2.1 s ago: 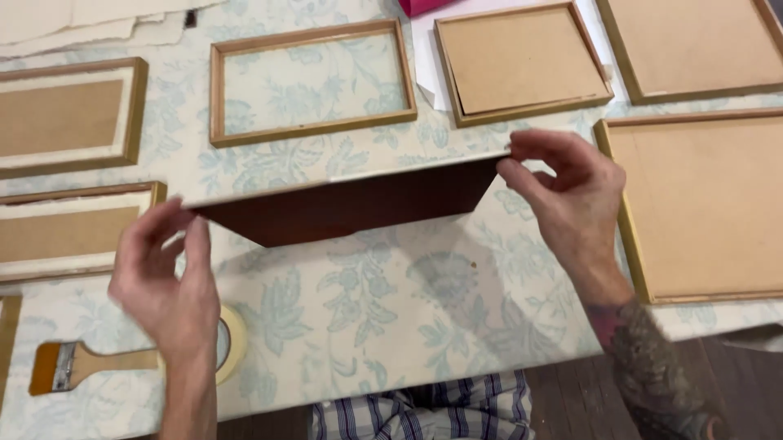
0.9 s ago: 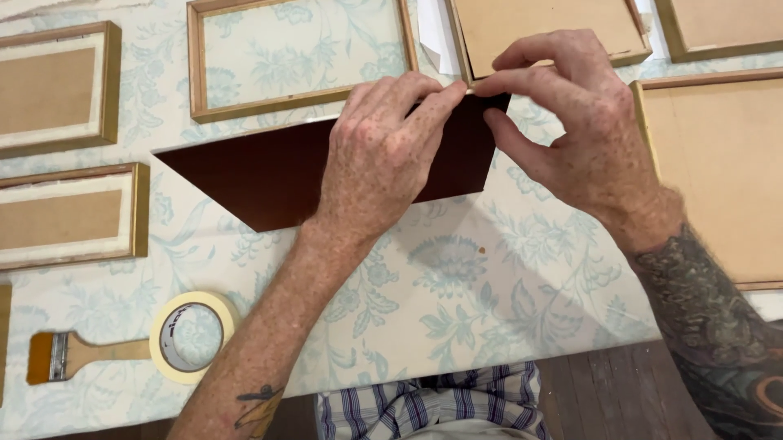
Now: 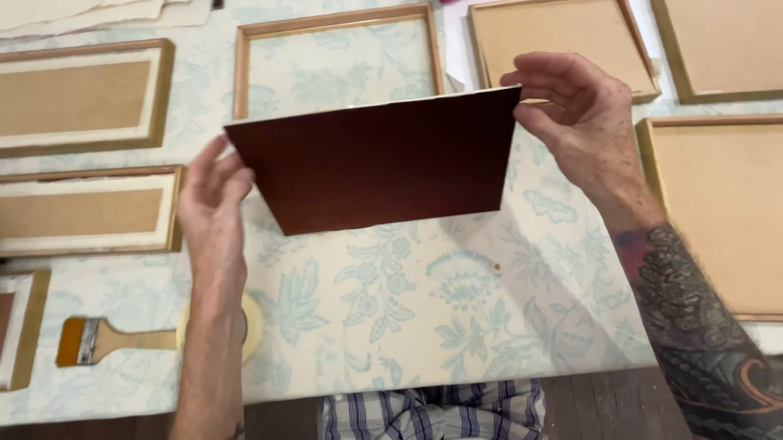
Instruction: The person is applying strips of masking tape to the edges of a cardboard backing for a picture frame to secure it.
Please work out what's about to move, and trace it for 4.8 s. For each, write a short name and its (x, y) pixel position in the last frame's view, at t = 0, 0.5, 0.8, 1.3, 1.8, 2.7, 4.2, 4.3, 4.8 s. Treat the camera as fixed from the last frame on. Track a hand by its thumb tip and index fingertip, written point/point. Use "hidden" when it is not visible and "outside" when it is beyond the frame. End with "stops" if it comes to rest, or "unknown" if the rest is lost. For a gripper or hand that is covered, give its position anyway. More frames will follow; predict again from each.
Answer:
cardboard backing panel with taped edges: (382, 165) (378, 175) (396, 259) (420, 296) (411, 290) stops
roll of masking tape: (242, 328) (242, 328) (242, 328) (242, 328) (217, 330) (238, 339) (212, 276) (204, 281) (204, 281)
short strip of masking tape: hidden hidden hidden hidden hidden (296, 323) hidden hidden (526, 264)
left hand: (247, 172)/(219, 138) (245, 191)/(226, 162) (231, 324)/(234, 281) (317, 366)/(290, 320) (259, 362)/(235, 328) (287, 338)/(293, 306) (274, 271)/(260, 252) (303, 285)/(286, 261) (303, 292)/(288, 256)
right hand: (512, 110)/(517, 64) (516, 144)/(503, 134) (586, 262)/(553, 252) (558, 323)/(550, 301) (497, 352)/(481, 319) (310, 321)/(306, 317) (429, 334)/(422, 321) (476, 308)/(472, 286) (513, 283)/(525, 255)

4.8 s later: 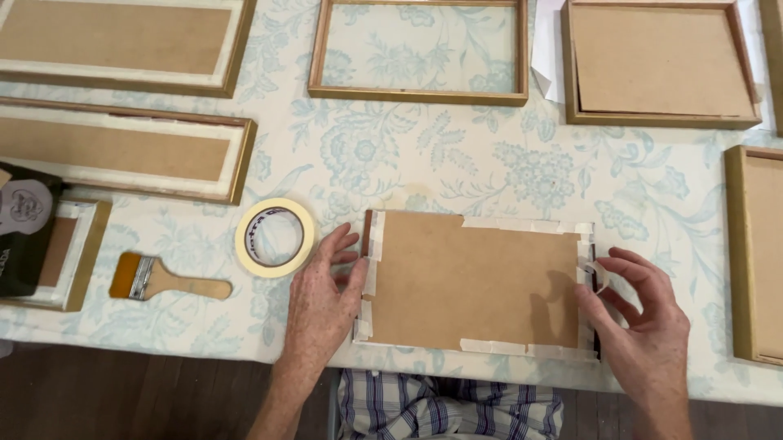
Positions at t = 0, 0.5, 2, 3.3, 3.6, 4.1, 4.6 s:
cardboard backing panel with taped edges: (477, 284) (469, 283) (461, 307) (443, 303) stops
short strip of masking tape: (596, 274) (616, 285) (526, 241) (436, 237) stops
left hand: (363, 263)/(350, 225) (357, 253)/(340, 214) (410, 258)/(418, 237) (409, 241)/(424, 240) (423, 234)/(418, 243) (417, 232)/(426, 237) (414, 236)/(424, 243)
right hand: (580, 290)/(595, 264) (597, 300)/(623, 272) (513, 251)/(526, 230) (460, 234)/(466, 224) (457, 237)/(461, 224) stops

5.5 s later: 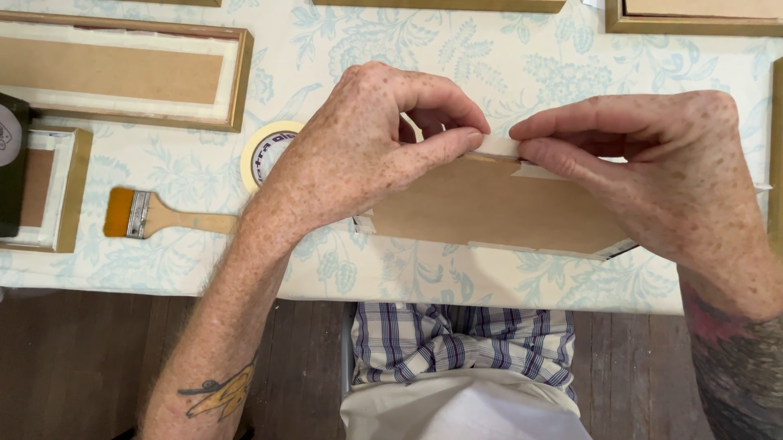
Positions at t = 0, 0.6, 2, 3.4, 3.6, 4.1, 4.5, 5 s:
short strip of masking tape: (498, 147) (499, 148) (491, 161) (482, 104) (482, 104) (474, 119) (473, 129) (478, 139)
left hand: (475, 136)/(483, 147) (474, 149)/(488, 150) (473, 165)/(472, 167) (480, 175)/(472, 148) (483, 183)/(476, 158) (462, 169)/(472, 152) (467, 167)/(476, 146) (470, 161)/(477, 146)
right hand: (527, 145)/(522, 133) (525, 149)/(515, 133) (508, 172)/(498, 164) (520, 168)/(498, 143) (521, 194)/(498, 154) (483, 135)/(477, 132) (486, 142)/(485, 134) (497, 126)/(491, 127)

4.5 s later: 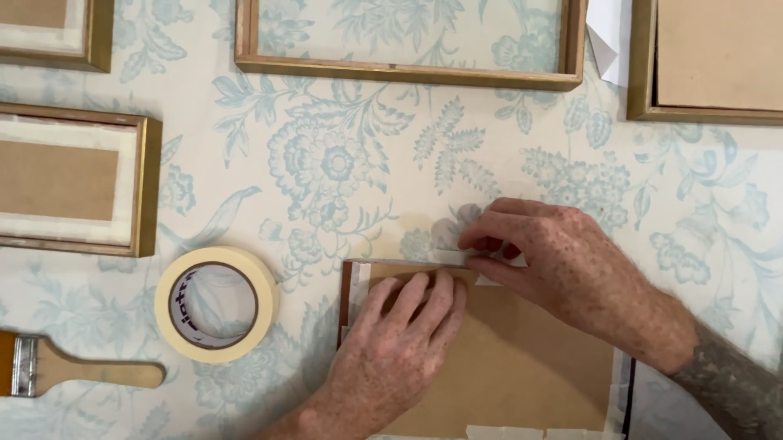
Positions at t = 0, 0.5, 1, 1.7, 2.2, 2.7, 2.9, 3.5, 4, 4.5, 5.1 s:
left hand: (444, 317)/(455, 279) (448, 317)/(457, 281) (444, 327)/(457, 282) (435, 310)/(452, 283) (430, 270)/(438, 251) (438, 263)/(435, 268) (442, 263)/(435, 269) (442, 260)/(437, 266) (442, 262)/(437, 265) (443, 263)/(438, 266) (434, 268)/(435, 280)
right hand: (469, 265)/(467, 251) (482, 249)/(475, 239) (450, 264)/(456, 276) (476, 260)/(468, 239) (469, 267)/(455, 256) (471, 277)/(459, 252) (464, 271)/(465, 259) (464, 269)/(467, 260) (465, 271)/(470, 262) (467, 273)/(470, 265) (465, 280)/(466, 269)

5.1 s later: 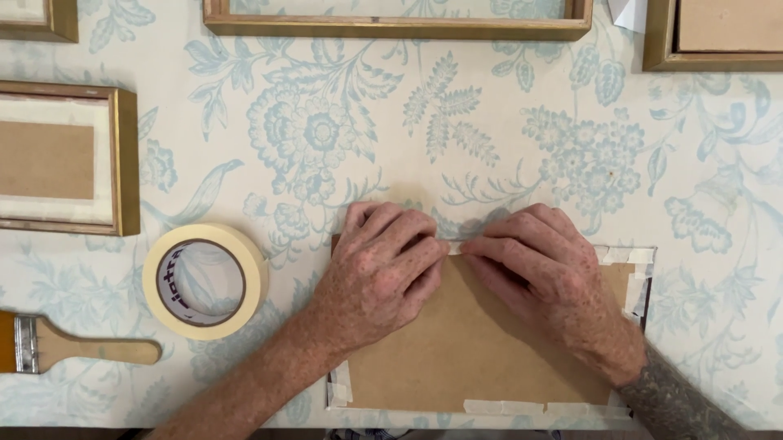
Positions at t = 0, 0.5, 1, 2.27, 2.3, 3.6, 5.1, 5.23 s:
cardboard backing panel with taped edges: (485, 328) (485, 328) (485, 328) (495, 346) (490, 346) (497, 335) (499, 314) (499, 314)
left hand: (434, 243)/(435, 256) (433, 241)/(436, 257) (438, 241)/(434, 259) (379, 349)/(341, 264) (370, 362)/(335, 279) (392, 406)/(393, 379) outside/(439, 419) outside/(449, 412)
right hand: (468, 255)/(469, 243) (465, 256)/(470, 248) (470, 259)/(471, 247) (622, 310)/(623, 232) (641, 313)/(648, 242) (505, 312)/(525, 241) (508, 292)/(522, 227) (506, 292)/(520, 228)

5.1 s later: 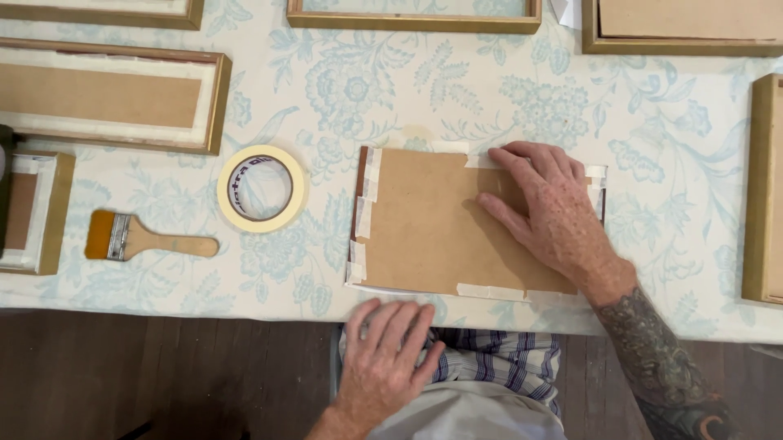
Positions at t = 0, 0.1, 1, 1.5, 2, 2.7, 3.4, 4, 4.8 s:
short strip of masking tape: (450, 147) (450, 147) (450, 147) (450, 147) (442, 139) stops
left hand: (443, 338)/(429, 308) (452, 342)/(437, 304) (453, 336)/(444, 300) (439, 193)/(427, 155) (449, 188)/(428, 150) (453, 234)/(442, 177) (448, 236)/(455, 200) (455, 242)/(458, 214) (452, 249)/(450, 179)
right hand: (483, 201)/(493, 152) (482, 202)/(491, 152) (480, 200)/(486, 151) (467, 158)/(461, 138) (455, 156)/(462, 156) (454, 150)/(449, 142) (451, 145)/(447, 142) stops

